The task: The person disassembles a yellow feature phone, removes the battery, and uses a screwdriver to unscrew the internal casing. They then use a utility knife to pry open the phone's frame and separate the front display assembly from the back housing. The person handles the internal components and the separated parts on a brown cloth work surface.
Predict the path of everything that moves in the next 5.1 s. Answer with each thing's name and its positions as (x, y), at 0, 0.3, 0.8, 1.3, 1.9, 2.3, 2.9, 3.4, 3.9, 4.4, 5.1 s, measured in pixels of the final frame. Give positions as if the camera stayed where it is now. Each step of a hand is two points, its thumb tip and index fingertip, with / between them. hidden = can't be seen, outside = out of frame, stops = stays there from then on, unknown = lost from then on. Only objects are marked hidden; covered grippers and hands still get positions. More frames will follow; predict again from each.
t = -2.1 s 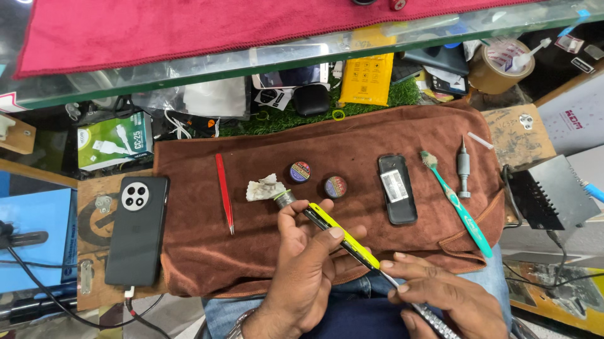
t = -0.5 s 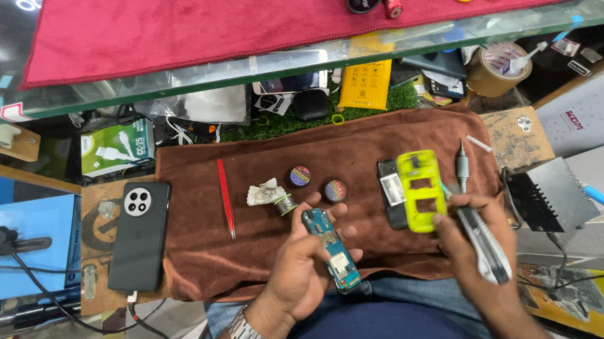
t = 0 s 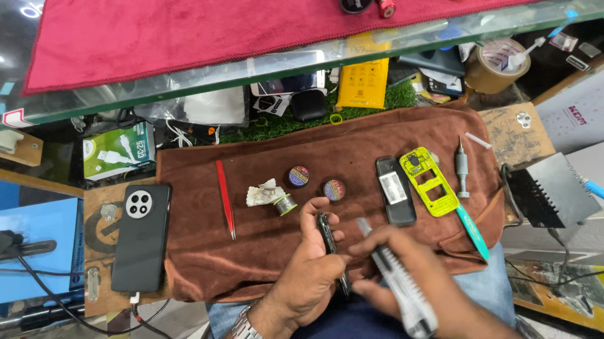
phone circuit board with screen: (330, 247) (330, 244) (339, 238) (350, 236) (381, 232) (378, 226) (340, 230) (356, 218) (332, 209) (341, 222) (357, 213)
black phone front casing with keypad: (335, 252) (335, 247) (342, 238) (347, 236) (336, 243) (344, 252) (356, 264) (356, 264) hidden hidden hidden
silver utility knife: (400, 282) (391, 280) (375, 280) (392, 273) (420, 256) (423, 259) (384, 208) stops
white keypad dome sheet: hidden hidden hidden hidden hidden hidden outside (544, 72) (384, 213) (378, 240) (371, 235)
left hand: (343, 270)/(325, 202) (341, 272)/(325, 206) (355, 272)/(333, 199) (364, 265)/(343, 194) (336, 250)/(325, 195) (350, 241)/(333, 200) (330, 228)/(333, 206) (348, 227)/(342, 194) (360, 239)/(323, 185) (360, 245)/(336, 197) (353, 235)/(343, 195)
right hand: (363, 281)/(368, 248) (351, 291)/(354, 251) (360, 291)/(355, 242) (369, 281)/(374, 236) (388, 253)/(399, 224) (381, 246)/(401, 220) (554, 86)/(538, 87) (564, 80)/(563, 81) (408, 233)/(408, 206) (399, 238)/(395, 231) (394, 243)/(390, 230)

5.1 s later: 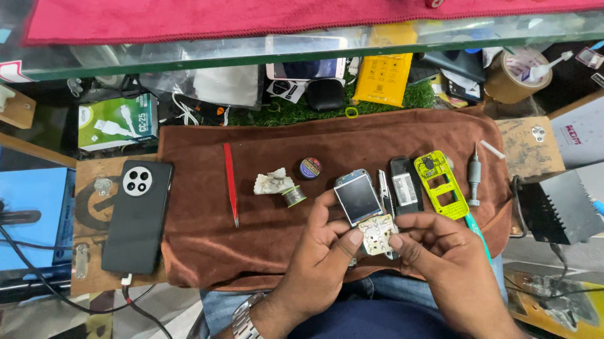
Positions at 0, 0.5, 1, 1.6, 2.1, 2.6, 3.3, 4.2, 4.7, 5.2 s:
phone circuit board with screen: (364, 209) (366, 209) (367, 212) (365, 213) (365, 213) (365, 215) (365, 214) (300, 184) (337, 214) (347, 233)
black phone front casing with keypad: hidden hidden hidden hidden hidden hidden hidden (339, 234) (412, 202) (360, 216)
white keypad dome sheet: (378, 234) (379, 235) (378, 237) (377, 237) (376, 238) (375, 238) (375, 237) (310, 203) (347, 234) (358, 255)
left hand: (359, 234)/(350, 189) (362, 235)/(352, 189) (360, 234)/(351, 190) (357, 234)/(349, 192) (360, 234)/(350, 196) (361, 233)/(350, 196) (364, 238)/(346, 192) (312, 208)/(297, 158) (311, 205)/(325, 176) (338, 238)/(347, 196)
right hand: (399, 243)/(395, 228) (398, 243)/(392, 232) (397, 243)/(391, 233) (391, 243)/(390, 236) (389, 244)/(391, 239) (387, 247)/(391, 240) (394, 240)/(387, 230) (344, 238)/(362, 213) (427, 194)/(401, 182) (369, 258)/(373, 216)

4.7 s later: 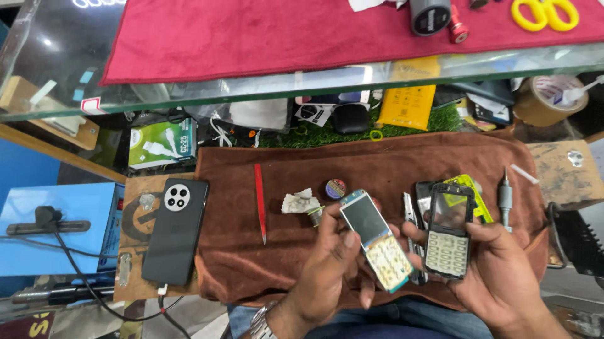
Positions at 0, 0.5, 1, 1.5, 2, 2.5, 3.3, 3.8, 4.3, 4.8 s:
phone circuit board with screen: (376, 241) (385, 260) (383, 250) (381, 253) (388, 262) (406, 255) (410, 253) (403, 243) (400, 249) (395, 253)
black phone front casing with keypad: (449, 231) (398, 244) (391, 243) (384, 250) (388, 259) (408, 249) (410, 248) (403, 238) (402, 245) (395, 248)
white keypad dome sheet: (388, 262) (396, 281) hidden hidden hidden hidden hidden hidden hidden hidden
left hand: (351, 233)/(362, 204) (376, 264)/(383, 223) (381, 261)/(388, 229) (404, 271)/(367, 236) (387, 252)/(395, 244) (393, 260)/(400, 242) (392, 253)/(386, 238) (379, 246)/(376, 235) (384, 252)/(381, 234) (389, 258)/(391, 243)
right hand: (465, 224)/(437, 210) (407, 286)/(410, 245) (398, 292)/(394, 252) (393, 290)/(392, 252) (406, 266)/(398, 243) (422, 258)/(420, 245) (426, 255)/(424, 237) (428, 244)/(423, 226) (418, 252)/(417, 241) (407, 262)/(402, 242)

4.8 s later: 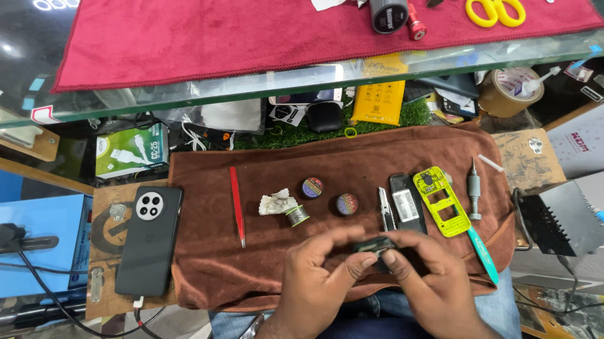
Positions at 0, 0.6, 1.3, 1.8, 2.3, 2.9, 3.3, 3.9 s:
yellow phone back housing: (442, 202) (442, 202) (442, 202) (442, 202) (442, 202) (439, 199) (474, 196) (336, 234)
phone circuit board with screen: (374, 248) (372, 265) (363, 264) (364, 264) (366, 257) (343, 236) (356, 231) hidden
black phone front casing with keypad: (374, 243) (373, 261) (365, 260) (366, 260) (368, 252) (345, 237) (356, 234) (335, 237)
left hand: (368, 253)/(369, 238) (371, 258)/(375, 249) (366, 251)/(367, 243) (364, 250)/(365, 244) (367, 252)/(366, 243) (339, 225)/(349, 219) (345, 234)/(339, 212) (283, 211)/(328, 185)
right hand: (387, 256)/(382, 237) (398, 249)/(395, 239) (389, 249)/(388, 241) (385, 250)/(386, 240) (385, 244)/(383, 230) (436, 212)/(467, 173) (478, 196)/(480, 182) (348, 260)/(359, 212)

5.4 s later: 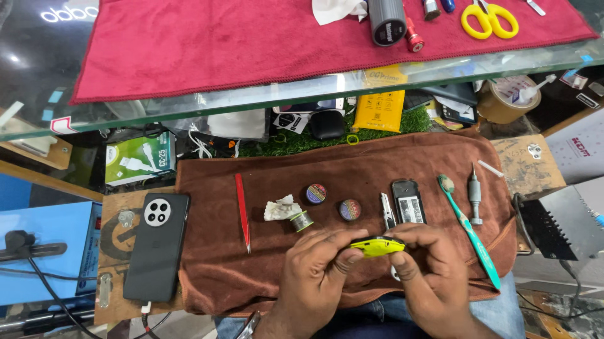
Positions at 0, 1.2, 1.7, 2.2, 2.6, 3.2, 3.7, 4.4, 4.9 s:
yellow phone back housing: (377, 247) (397, 249) (392, 258) (398, 256) (367, 248) (380, 261) (391, 253) (352, 216) (302, 228)
black phone front casing with keypad: (377, 239) (395, 244) (387, 254) (391, 249) (365, 242) (382, 254) (384, 247) hidden hidden
left hand: (363, 252)/(361, 232) (368, 258)/(366, 235) (376, 264)/(373, 246) (361, 257)/(361, 238) (357, 257)/(360, 237) (372, 272)/(373, 241) (352, 263)/(372, 239) (314, 226)/(314, 209) (267, 208)/(277, 203)
right hand: (393, 255)/(395, 237) (414, 257)/(416, 242) (388, 260)/(392, 245) (406, 258)/(412, 243) (385, 265)/(385, 234) (399, 268)/(406, 249) (392, 258)/(393, 240) (432, 225)/(428, 204) (399, 220)/(405, 209)

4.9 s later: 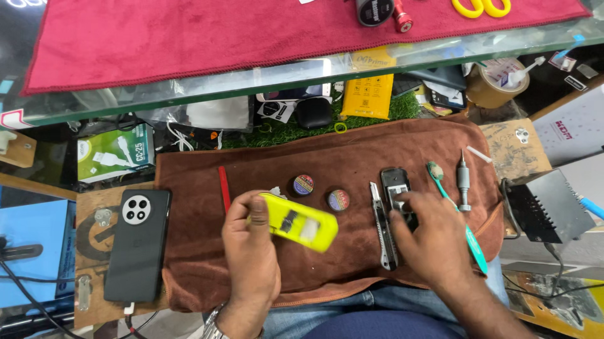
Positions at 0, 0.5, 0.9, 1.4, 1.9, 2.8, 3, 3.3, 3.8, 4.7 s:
yellow phone back housing: (296, 222) (335, 271) (338, 278) (356, 255) (356, 253) (356, 250) (352, 233) (350, 244) (354, 270) (354, 271)
black phone front casing with keypad: hidden hidden (335, 274) (356, 248) (356, 241) (354, 226) (350, 226) (348, 226) hidden hidden
left hand: (260, 202)/(270, 196) (343, 252)/(348, 234) (340, 247)/(348, 236) (357, 267)/(361, 252) (347, 272)/(346, 260) (350, 241)/(362, 221) (347, 239)/(360, 220) (347, 238)/(356, 219) (350, 237)/(359, 224) (348, 237)/(359, 226)
right hand: (395, 214)/(401, 202) (404, 184)/(408, 178) (378, 226)/(371, 230) (402, 241)/(396, 240) (372, 277)/(363, 256) (379, 240)/(371, 224) (401, 228)/(389, 213) (404, 233)/(423, 215) (383, 238)/(403, 214) (380, 238)/(404, 223)

